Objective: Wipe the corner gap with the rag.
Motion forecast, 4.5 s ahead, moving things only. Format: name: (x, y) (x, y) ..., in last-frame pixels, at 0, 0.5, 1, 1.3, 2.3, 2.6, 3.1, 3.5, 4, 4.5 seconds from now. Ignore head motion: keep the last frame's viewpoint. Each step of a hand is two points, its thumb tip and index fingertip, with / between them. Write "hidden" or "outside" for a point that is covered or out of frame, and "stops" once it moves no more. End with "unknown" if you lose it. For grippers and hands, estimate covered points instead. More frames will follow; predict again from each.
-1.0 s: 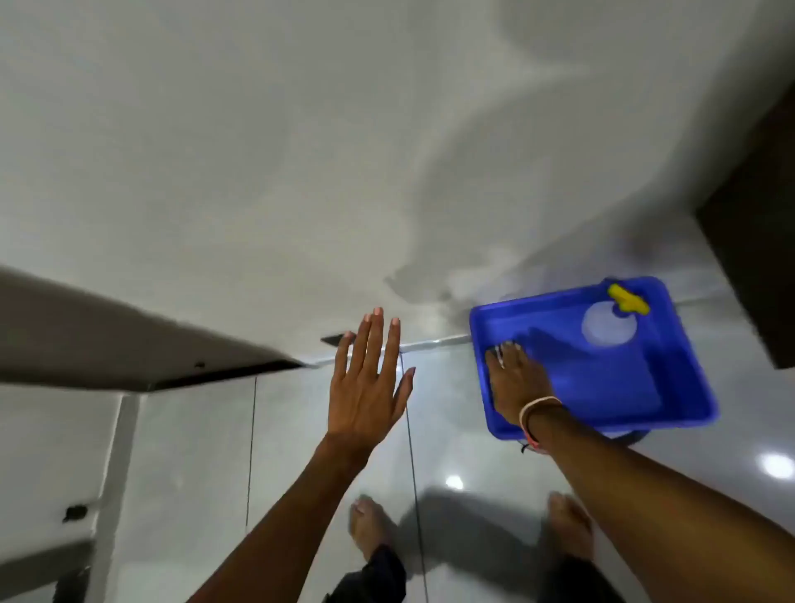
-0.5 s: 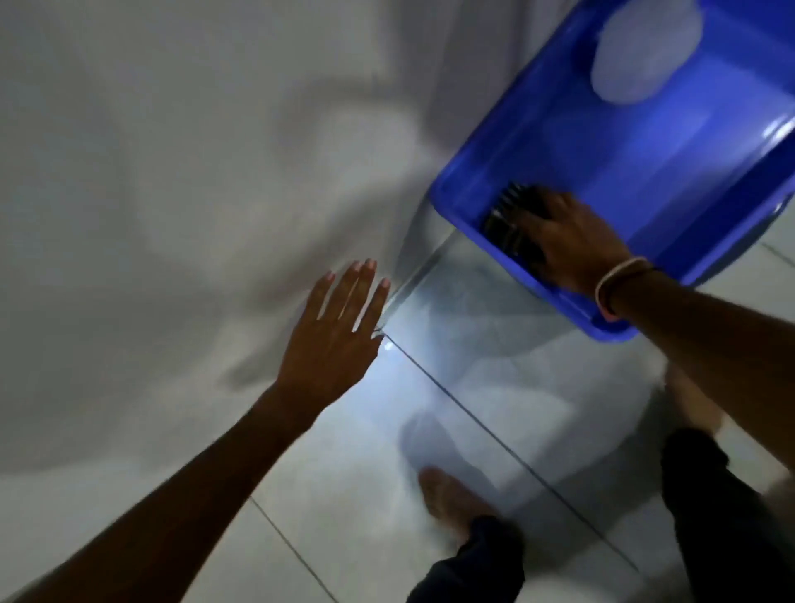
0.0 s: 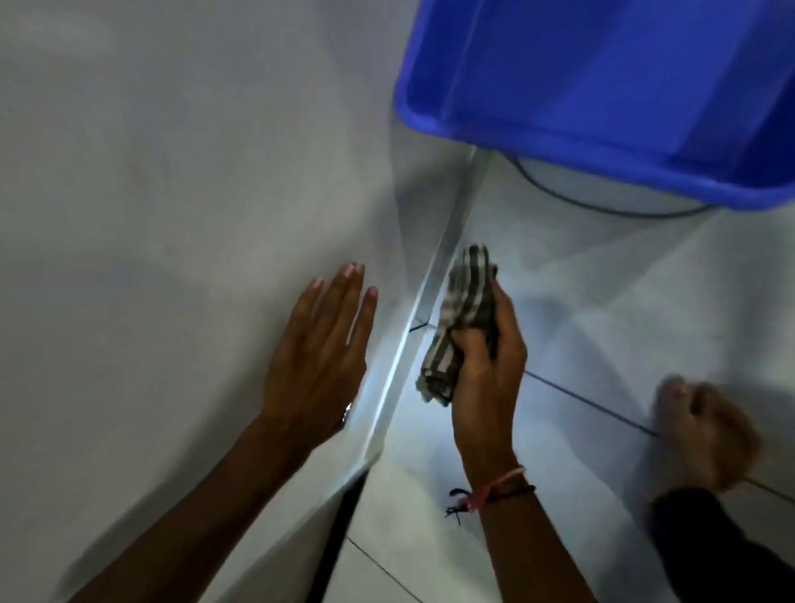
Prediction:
dark striped rag: (460, 321) (425, 309) (428, 297) (463, 195) (438, 244) (427, 287) (413, 337) (380, 433) (375, 438) (379, 415)
left hand: (350, 339)/(361, 280) (388, 295)/(409, 237) (386, 289)/(404, 227) (387, 290)/(407, 228) (380, 308)/(398, 254) (386, 313)/(400, 256) (397, 346)/(383, 284) (341, 443)/(325, 376) (311, 443)/(325, 374) (317, 440)/(327, 372)
right hand: (462, 331)/(478, 281) (425, 319)/(436, 298) (417, 303)/(441, 280) (466, 197)/(480, 180) (431, 248)/(458, 230) (423, 288)/(447, 265) (395, 340)/(423, 317) (370, 420)/(402, 401) (373, 421)/(396, 408) (380, 401)/(403, 390)

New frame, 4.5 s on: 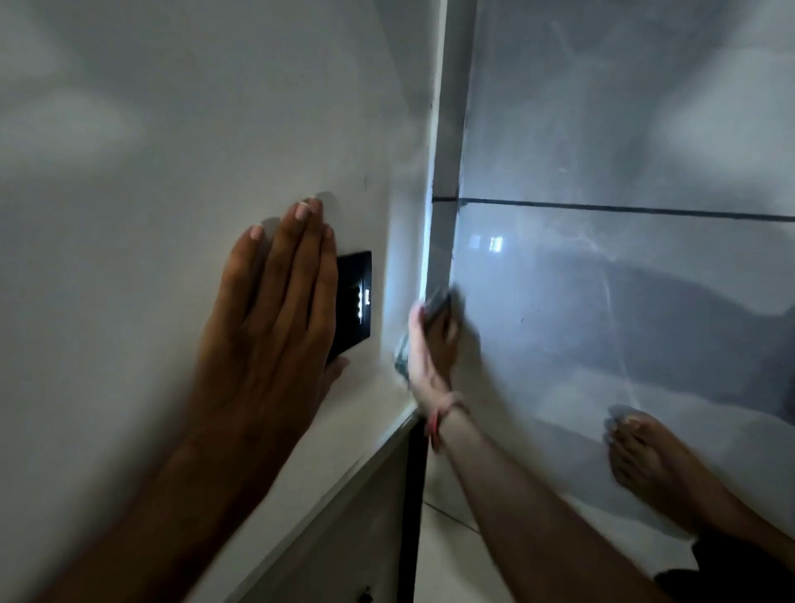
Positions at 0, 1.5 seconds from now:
dark striped rag: (422, 326) (471, 282)
left hand: (331, 344)/(305, 211) (356, 340)/(274, 233)
right hand: (417, 301)/(447, 291) (463, 244)/(434, 259)

